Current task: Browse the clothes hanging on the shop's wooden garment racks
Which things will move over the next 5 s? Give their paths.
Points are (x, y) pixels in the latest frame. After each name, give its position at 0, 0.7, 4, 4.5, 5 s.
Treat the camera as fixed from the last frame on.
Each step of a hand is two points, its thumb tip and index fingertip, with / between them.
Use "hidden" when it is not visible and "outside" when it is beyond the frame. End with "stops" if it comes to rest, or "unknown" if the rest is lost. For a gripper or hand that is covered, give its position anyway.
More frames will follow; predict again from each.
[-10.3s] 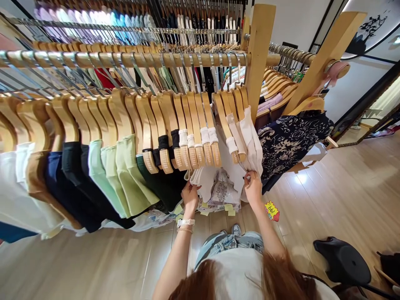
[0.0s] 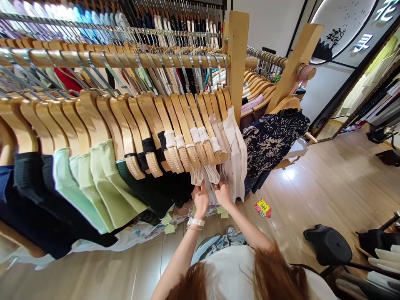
bunch of white camisoles on hangers: (202, 168) (203, 168) hidden (198, 171) (196, 173)
left hand: (203, 181)/(204, 191) (212, 186)/(210, 188) unknown

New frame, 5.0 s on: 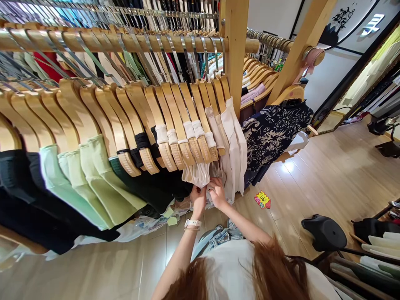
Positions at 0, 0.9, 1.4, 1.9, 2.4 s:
left hand: (206, 186)/(203, 184) (200, 183)/(199, 184) (204, 182)/(201, 183) (202, 179)/(198, 184) (202, 176)/(201, 180)
right hand: (211, 191)/(204, 186) (210, 191)/(204, 182) (208, 191)/(203, 181) (217, 187)/(212, 178) (226, 170)/(221, 160)

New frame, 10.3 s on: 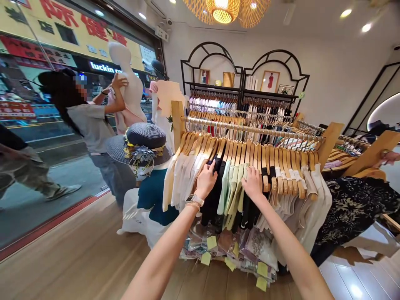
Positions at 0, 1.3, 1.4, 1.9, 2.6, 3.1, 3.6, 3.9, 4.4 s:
bunch of navy and black tops on hangers: (212, 193) (212, 184) stops
left hand: (215, 172)/(214, 162) (207, 172)/(211, 168) (203, 171)/(207, 167) (188, 180)/(195, 169) (189, 173)/(196, 165) (214, 127)/(217, 120) (217, 127)/(222, 123) (216, 128)/(221, 122) (212, 126)/(216, 122)
right hand: (245, 178)/(245, 169) (234, 132)/(232, 121) (221, 132)/(218, 121) (218, 132)/(214, 123) (214, 131)/(214, 121) (222, 133)/(221, 123) (235, 133)/(235, 123) stops

